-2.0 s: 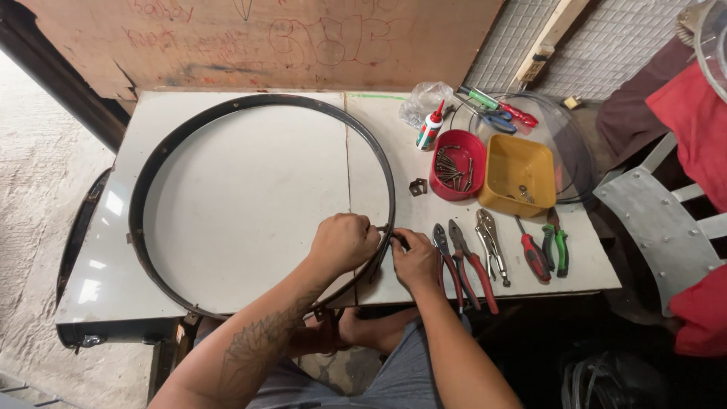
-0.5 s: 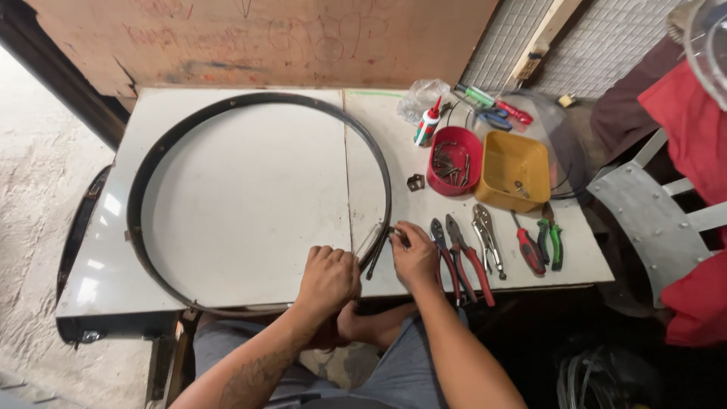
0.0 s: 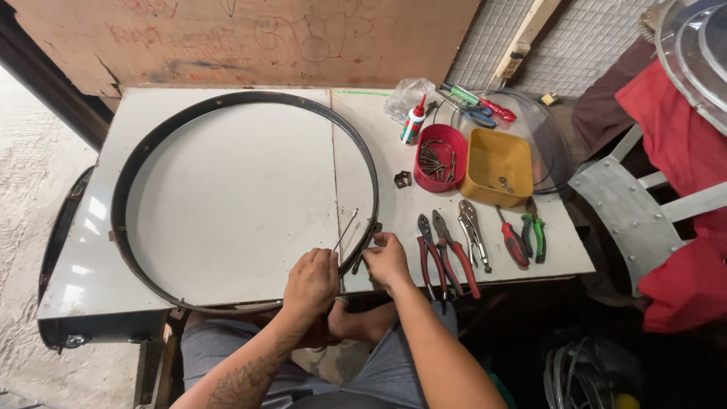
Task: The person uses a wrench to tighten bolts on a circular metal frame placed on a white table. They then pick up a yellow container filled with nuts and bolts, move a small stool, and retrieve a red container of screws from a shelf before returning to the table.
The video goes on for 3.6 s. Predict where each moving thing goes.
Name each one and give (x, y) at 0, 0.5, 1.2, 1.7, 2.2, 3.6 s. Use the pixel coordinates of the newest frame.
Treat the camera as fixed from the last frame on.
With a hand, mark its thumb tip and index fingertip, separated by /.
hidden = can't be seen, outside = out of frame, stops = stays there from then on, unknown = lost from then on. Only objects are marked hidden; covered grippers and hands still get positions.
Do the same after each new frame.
black circular metal frame: (245, 202) (245, 202) (246, 203) (248, 205) (244, 206) (230, 206)
small dark open-end wrench: (361, 257) (361, 259) (373, 239) (376, 243) (369, 263) (406, 237)
right hand: (364, 251)/(375, 238) (364, 248)/(375, 237) (371, 251)/(379, 232) (376, 252)/(382, 235) (368, 251)/(377, 241) (413, 247)/(415, 234)

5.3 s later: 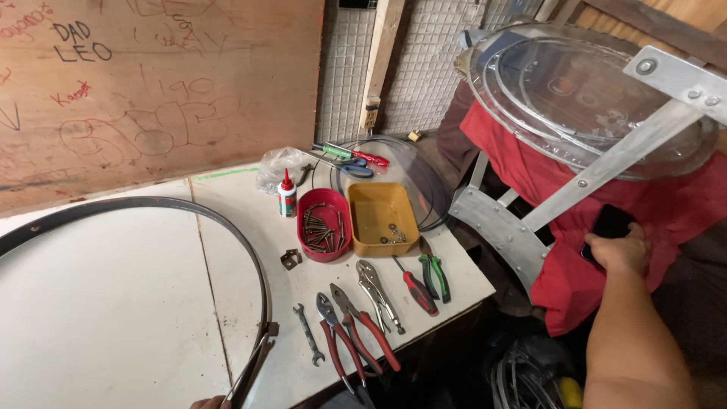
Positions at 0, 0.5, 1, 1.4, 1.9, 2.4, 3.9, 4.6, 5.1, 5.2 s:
black circular metal frame: hidden hidden (146, 321) (54, 384) (58, 377) outside outside outside outside outside
silver combination wrench: hidden hidden (259, 385) (199, 375) outside outside outside (213, 406) (223, 403) (226, 402)
smartphone: (609, 229) (610, 231) (613, 247) (613, 247) hidden hidden hidden hidden hidden hidden
right hand: (588, 236)/(632, 226) (587, 240)/(637, 235) (427, 375)/(430, 355) (316, 407)/(311, 391) outside outside (275, 314)/(293, 217) (304, 332)/(346, 336) (314, 357)/(349, 358) (313, 369)/(351, 369)

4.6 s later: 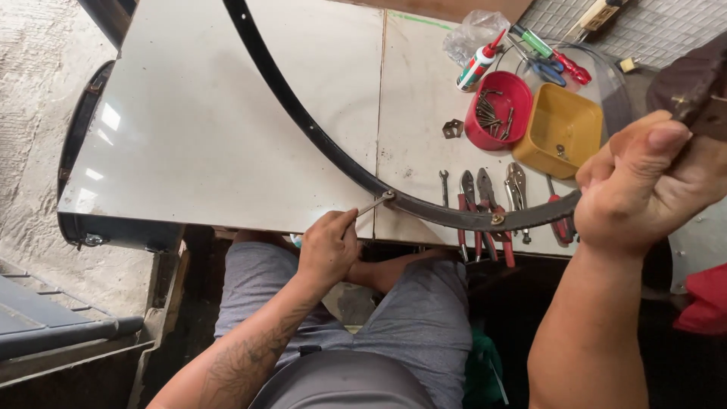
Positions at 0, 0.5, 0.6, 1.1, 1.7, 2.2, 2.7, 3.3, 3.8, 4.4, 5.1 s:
black circular metal frame: (375, 186) (379, 185) (380, 184) (377, 182) (368, 187) (361, 188) (359, 189) (359, 189) (360, 192) (347, 187) (354, 213)
silver combination wrench: (370, 207) (375, 210) (375, 211) (391, 214) (378, 218) (377, 218) (375, 218) (367, 217) (369, 219) (361, 205) (219, 227)
left hand: (351, 224)/(357, 212) (358, 233)/(364, 220) (357, 236)/(362, 220) (411, 246)/(393, 238) (392, 248)/(383, 226) (393, 250)/(382, 227) (388, 251)/(381, 227) (370, 249)/(373, 227) (373, 247)/(373, 225) (358, 206)/(362, 210) (254, 251)/(247, 247)
right hand: (670, 127)/(623, 175) (656, 157)/(618, 195) (652, 165)/(617, 204) (640, 167)/(608, 208) (604, 129)/(605, 173) (588, 145)/(583, 205) (589, 142)/(588, 182) (583, 139)/(576, 189) (603, 143)/(591, 151) outside (574, 55)/(596, 39)

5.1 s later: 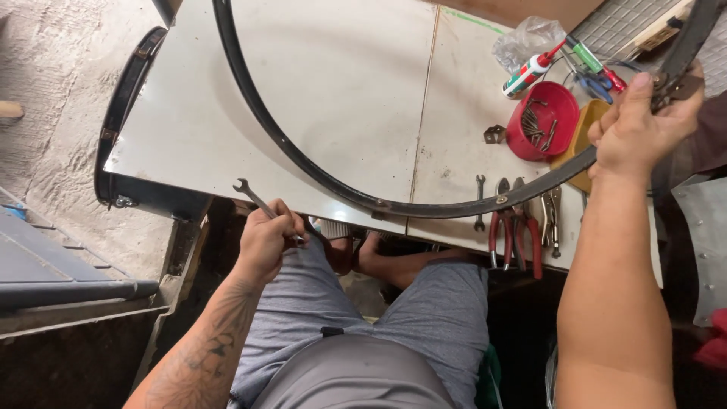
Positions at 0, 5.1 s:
silver combination wrench: (264, 206) (341, 201)
left hand: (293, 232)/(288, 228) (343, 203)/(349, 211)

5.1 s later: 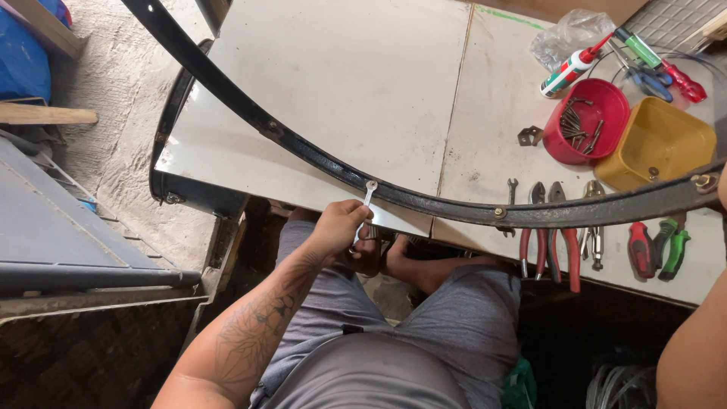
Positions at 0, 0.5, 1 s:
silver combination wrench: (366, 204) (363, 193) (321, 176)
left hand: (367, 206)/(374, 215) (355, 197)/(358, 209) (321, 190)/(328, 196)

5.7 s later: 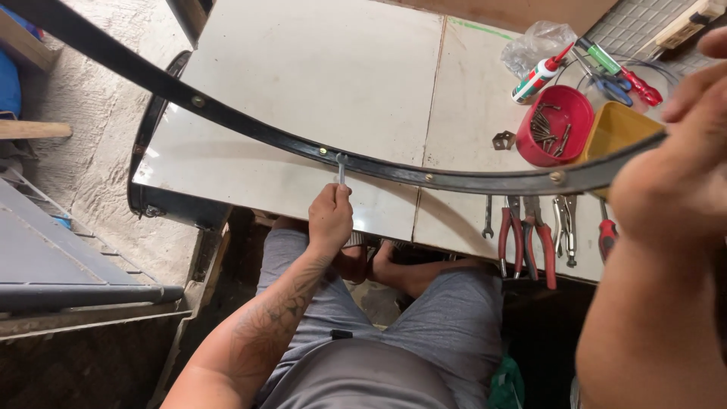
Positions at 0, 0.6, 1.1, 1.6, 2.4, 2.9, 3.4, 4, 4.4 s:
black circular metal frame: (363, 165) (368, 159) (322, 153) (371, 161) (375, 160) (376, 160) (378, 161) (369, 155) (396, 158)
silver combination wrench: (342, 176) (355, 155) (346, 158) (360, 187) (378, 185) (373, 188) (355, 173) (349, 170) (386, 160)
left hand: (341, 186)/(349, 194) (349, 163)/(349, 155) (340, 171)/(345, 177) (361, 190)/(368, 195) (378, 179)/(385, 186) (374, 182)/(381, 190) (352, 178)/(356, 193) (347, 184)/(350, 197) (379, 172)/(372, 171)
right hand: outside/(690, 62) (572, 94)/(601, 74) outside (677, 61)/(681, 123) (682, 91)/(647, 152) (673, 114)/(658, 122) (683, 91)/(647, 157) (695, 92)/(666, 153) (695, 75)/(707, 59)

